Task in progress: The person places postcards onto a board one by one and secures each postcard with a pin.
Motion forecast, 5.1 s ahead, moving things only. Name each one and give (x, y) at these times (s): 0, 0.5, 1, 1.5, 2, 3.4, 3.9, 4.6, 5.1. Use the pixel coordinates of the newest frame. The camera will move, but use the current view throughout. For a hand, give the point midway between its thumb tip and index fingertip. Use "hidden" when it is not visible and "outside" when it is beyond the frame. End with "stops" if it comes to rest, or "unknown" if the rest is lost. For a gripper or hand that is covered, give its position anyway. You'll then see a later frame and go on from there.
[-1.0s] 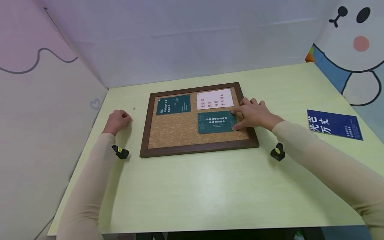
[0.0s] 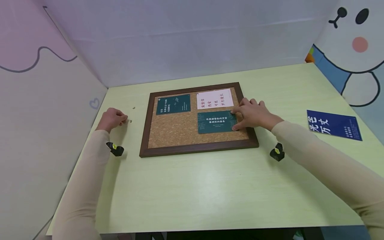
small metal thumbtack: (131, 121) hidden hidden hidden (137, 118) (199, 114) stops
left hand: (125, 119) (129, 122) (130, 122) (130, 119) (134, 118) (195, 112) stops

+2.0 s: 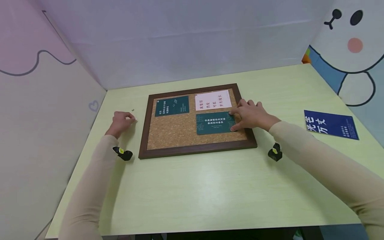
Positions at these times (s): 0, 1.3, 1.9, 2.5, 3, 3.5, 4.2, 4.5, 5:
small metal thumbtack: (136, 120) (197, 115) stops
left hand: (133, 120) (194, 114) (196, 114) (195, 114) (196, 114) (195, 114) stops

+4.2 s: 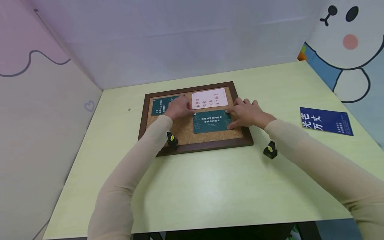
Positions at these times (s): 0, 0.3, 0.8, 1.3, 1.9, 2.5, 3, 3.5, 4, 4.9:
right hand: (226, 120) (226, 120) (225, 119) (226, 119) (261, 112) (328, 121) (339, 128) (334, 128) (337, 132) (343, 130)

